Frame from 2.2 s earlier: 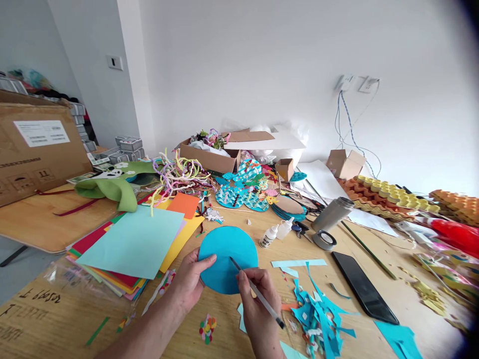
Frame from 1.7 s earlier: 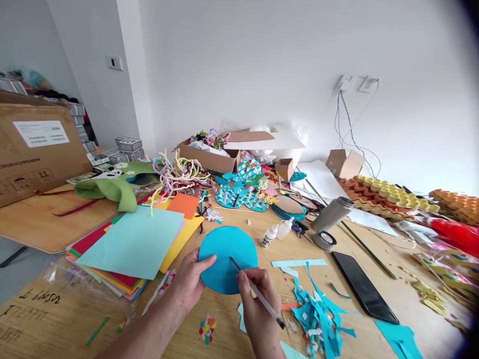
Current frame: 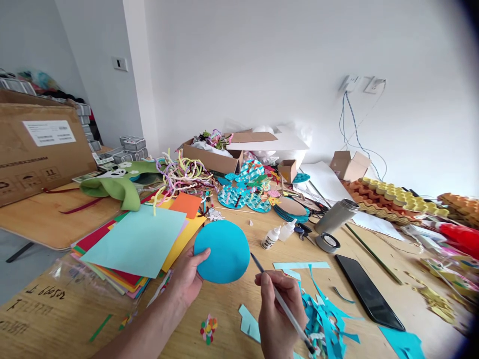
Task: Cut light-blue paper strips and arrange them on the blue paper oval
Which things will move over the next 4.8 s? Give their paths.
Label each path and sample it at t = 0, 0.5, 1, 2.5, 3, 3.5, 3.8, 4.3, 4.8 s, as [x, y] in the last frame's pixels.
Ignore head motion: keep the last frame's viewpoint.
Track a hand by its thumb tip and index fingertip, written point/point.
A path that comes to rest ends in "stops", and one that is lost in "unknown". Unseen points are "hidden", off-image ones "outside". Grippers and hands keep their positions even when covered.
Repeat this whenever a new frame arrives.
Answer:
blue paper oval: [222, 252] [228, 257] [228, 258] [219, 252] [222, 254] [225, 272] [229, 285] [234, 268] [231, 256]
pen: [282, 302] [257, 292] [256, 291] [282, 293] [269, 286] [277, 281] [278, 281] [281, 279] [272, 274]
left hand: [214, 247]/[211, 235] [219, 251]/[222, 243] [220, 252]/[222, 242] [208, 250]/[205, 236] [210, 252]/[210, 239] [213, 259]/[215, 251] [218, 254]/[219, 249] [216, 246]/[217, 249] [222, 254]/[213, 245]
right hand: [265, 275]/[265, 283] [240, 277]/[241, 280] [239, 276]/[240, 277] [270, 273]/[268, 267] [260, 271]/[255, 265] [263, 264]/[262, 260] [259, 261]/[264, 263] [265, 262]/[268, 262] [255, 265]/[261, 255]

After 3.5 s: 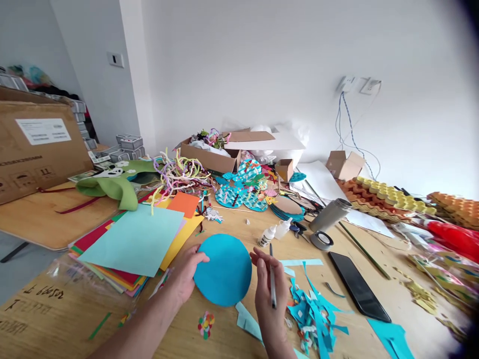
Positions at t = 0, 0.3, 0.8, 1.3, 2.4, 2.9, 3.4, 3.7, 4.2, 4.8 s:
blue paper oval: [223, 269] [226, 281] [231, 266] [228, 254] [229, 267] [227, 263] stops
pen: [272, 277] [274, 277] [277, 275] [268, 271] [254, 272] [254, 267] [252, 267] [251, 267] [250, 267] [246, 284]
left hand: [211, 257]/[213, 248] [216, 252]/[217, 247] [214, 244]/[215, 247] [220, 252]/[211, 243] [208, 268]/[209, 249] [208, 270]/[203, 250] [209, 270]/[203, 249] [208, 271]/[205, 249] [209, 270]/[207, 253] [210, 271]/[208, 258]
right hand: [259, 262]/[259, 257] [256, 259]/[260, 260] [262, 259]/[264, 259] [252, 262]/[258, 252] [236, 274]/[248, 255] [236, 269]/[246, 252] [234, 270]/[244, 251] [232, 271]/[242, 251] [238, 267]/[242, 251] [235, 270]/[229, 273]

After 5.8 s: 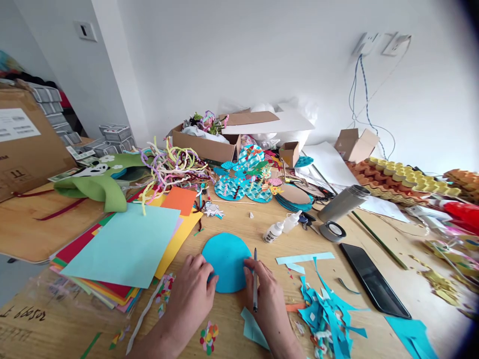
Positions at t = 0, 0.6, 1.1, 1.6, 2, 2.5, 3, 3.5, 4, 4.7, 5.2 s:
pen: [255, 281] [255, 276] [252, 276] [252, 277] [271, 284] [266, 286] [268, 281] [264, 293] stops
light-blue paper strip: hidden hidden hidden hidden hidden hidden hidden hidden [292, 356] [271, 347] [278, 338]
left hand: [213, 274]/[213, 280] [219, 279]/[222, 287] [209, 276]/[216, 278] [211, 277]/[217, 280] [210, 277]/[218, 280] [210, 274]/[216, 277] [212, 273]/[216, 274] [213, 272]/[217, 273] [216, 270]/[219, 264] [218, 268]/[220, 260] [236, 297]/[238, 280]
right hand: [248, 269]/[243, 265] [246, 271]/[244, 259] [238, 277]/[243, 258] [244, 273]/[243, 257] [257, 271]/[251, 259] [267, 277]/[251, 264] [270, 277]/[254, 261] [274, 280]/[254, 258] [317, 314]/[312, 316] [275, 345]/[275, 351] [280, 330]/[285, 346]

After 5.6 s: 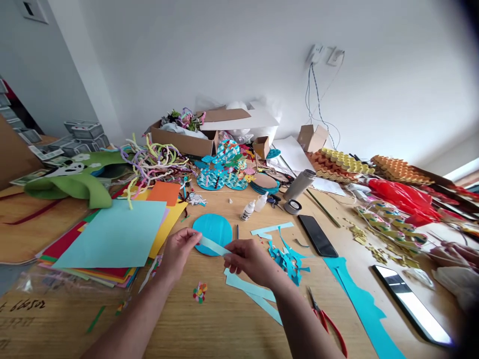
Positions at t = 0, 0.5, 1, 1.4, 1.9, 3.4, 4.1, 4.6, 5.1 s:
light-blue paper strip: [214, 245] [239, 228] [216, 200] [209, 218] stops
light-blue paper strip: [253, 289] [253, 289] [253, 289] [253, 289] [253, 289] [244, 288] [254, 258] [217, 216] [214, 215]
left hand: [203, 234]/[200, 239] [202, 239]/[206, 237] [203, 250]/[208, 254] [203, 251]/[208, 257] [205, 252]/[211, 240] stops
right hand: [223, 257]/[224, 262] [238, 229]/[237, 234] [211, 202]/[216, 204] [207, 211]/[207, 212] [207, 218]/[211, 216] [257, 292]/[253, 290] [242, 241]/[248, 244] [220, 205]/[221, 204] [215, 237]/[213, 225]

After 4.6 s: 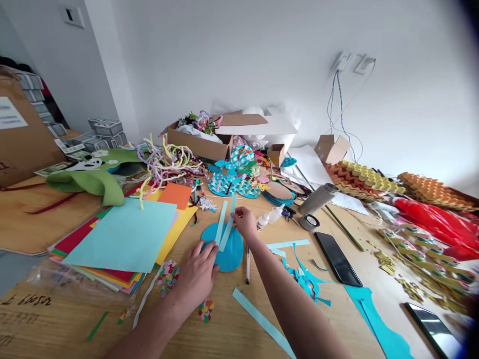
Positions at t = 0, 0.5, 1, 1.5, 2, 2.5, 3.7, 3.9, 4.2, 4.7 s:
light-blue paper strip: [263, 322] [263, 322] [263, 322] [263, 322] [263, 322] [263, 322] [249, 307] [241, 314] [244, 288] [239, 211]
left hand: [216, 263]/[221, 249] [216, 264]/[221, 248] [216, 264]/[221, 248] [217, 264]/[220, 248] [217, 264]/[221, 248] [217, 264]/[221, 247] [237, 278]/[231, 296] [235, 272]/[234, 282] [219, 245]/[226, 249] [223, 265]/[227, 264]
right hand: [232, 213]/[233, 212] [224, 247]/[223, 234] [228, 246]/[227, 231] [229, 247]/[227, 232] [228, 247]/[227, 231] [265, 308]/[265, 304] [253, 321]/[258, 330] [237, 314]/[240, 308] [238, 281]/[243, 285] [235, 212]/[237, 215]

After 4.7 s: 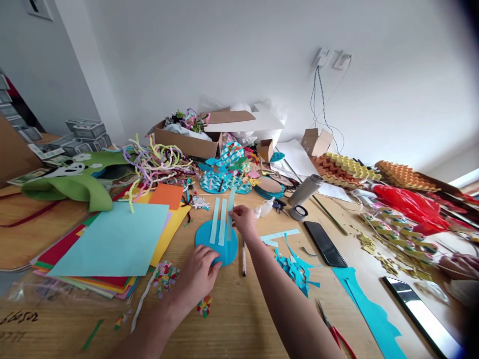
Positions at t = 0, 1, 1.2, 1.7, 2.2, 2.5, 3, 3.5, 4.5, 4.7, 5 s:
light-blue paper strip: [231, 207] [232, 220] stops
light-blue paper strip: [281, 234] [281, 234] [281, 234] [281, 234] [281, 234] [281, 234] [281, 234] [298, 234] [207, 232] [200, 223] [199, 220]
left hand: [218, 261]/[222, 260] [218, 263]/[222, 265] [218, 264]/[221, 266] [219, 265]/[222, 267] [219, 266]/[222, 266] [221, 268]/[225, 268] [220, 268]/[225, 268] [226, 263]/[230, 258] [209, 240]/[213, 246] [203, 236]/[208, 242] [204, 235]/[207, 243]
right hand: [228, 209]/[230, 212] [230, 239]/[228, 233] [230, 239]/[228, 232] [232, 242]/[228, 232] [255, 237]/[250, 236] [268, 237]/[263, 234] [267, 234]/[265, 235] [297, 212]/[299, 206] [209, 218]/[209, 226] [203, 212]/[206, 217] [196, 211]/[203, 213]

